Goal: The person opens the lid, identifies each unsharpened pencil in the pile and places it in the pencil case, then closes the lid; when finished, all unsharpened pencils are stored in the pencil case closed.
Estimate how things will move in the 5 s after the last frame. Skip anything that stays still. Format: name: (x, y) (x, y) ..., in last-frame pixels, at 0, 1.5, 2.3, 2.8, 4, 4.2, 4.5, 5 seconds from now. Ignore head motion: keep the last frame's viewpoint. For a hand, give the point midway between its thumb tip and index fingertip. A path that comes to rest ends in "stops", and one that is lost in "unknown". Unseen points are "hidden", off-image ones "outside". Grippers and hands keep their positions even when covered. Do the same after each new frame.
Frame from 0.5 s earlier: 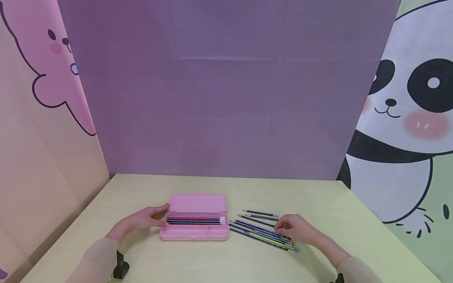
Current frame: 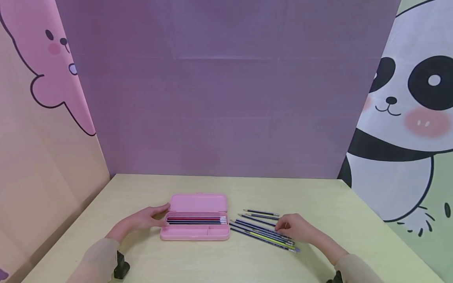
dark blue unsharpened pencil: (265, 229) (265, 221) (255, 212) (246, 211) (223, 208) (219, 210) (212, 213) (200, 217)
right hand: (283, 228) (284, 221) (275, 213) (266, 211) (245, 209) (241, 210) (235, 212) (226, 214)

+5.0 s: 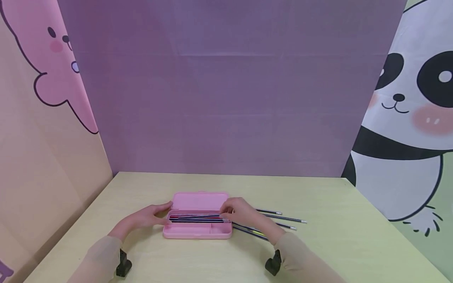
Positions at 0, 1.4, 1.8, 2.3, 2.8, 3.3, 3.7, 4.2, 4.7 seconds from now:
right hand: (229, 213) (222, 218) (223, 217) (222, 218) (223, 218) (222, 218) (223, 215) (227, 211) (238, 208)

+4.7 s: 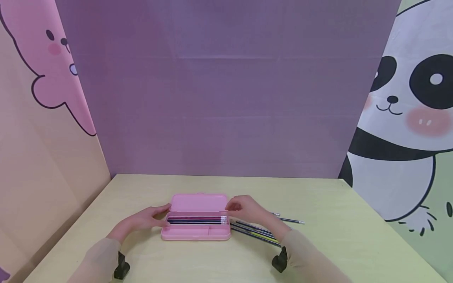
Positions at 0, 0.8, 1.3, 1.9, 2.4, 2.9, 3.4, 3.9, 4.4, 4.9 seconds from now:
right hand: (235, 210) (248, 212) (255, 213) (263, 217) (268, 225) (272, 230) (274, 232) (277, 232) stops

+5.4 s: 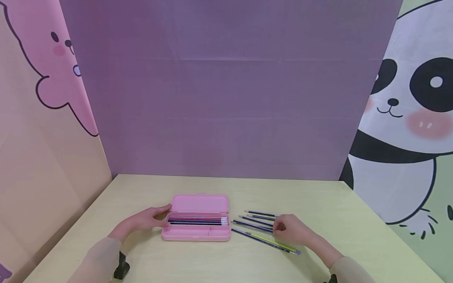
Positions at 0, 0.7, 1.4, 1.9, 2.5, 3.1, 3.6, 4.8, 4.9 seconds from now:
dark blue unsharpened pencil: (263, 230) (258, 219) (247, 214) (237, 212) (229, 210) (216, 213) (207, 213) (198, 216) (198, 216)
right hand: (281, 229) (277, 221) (267, 216) (258, 213) (250, 209) (237, 211) (228, 211) (218, 212) (218, 212)

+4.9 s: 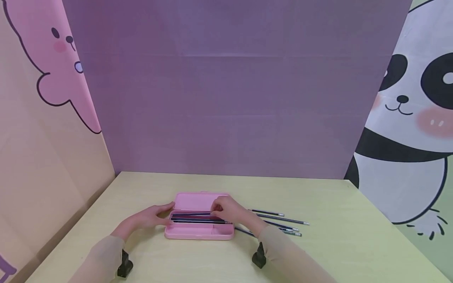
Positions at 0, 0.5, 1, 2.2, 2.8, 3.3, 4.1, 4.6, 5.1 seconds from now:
right hand: (221, 211) (222, 210) (226, 209) (249, 213) (263, 222) (270, 228) (279, 239) (280, 242) (283, 239)

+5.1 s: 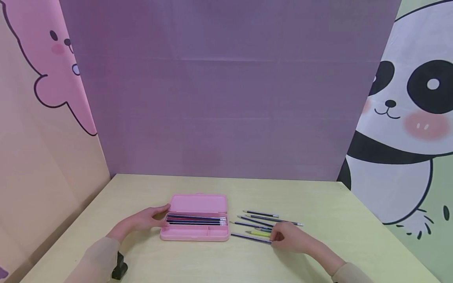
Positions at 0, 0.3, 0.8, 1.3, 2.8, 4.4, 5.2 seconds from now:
dark blue unsharpened pencil: (262, 241) (262, 237) (262, 230) (254, 225) (236, 211) (200, 213) (196, 217)
right hand: (278, 239) (278, 235) (277, 229) (272, 225) (255, 212) (227, 213) (220, 215)

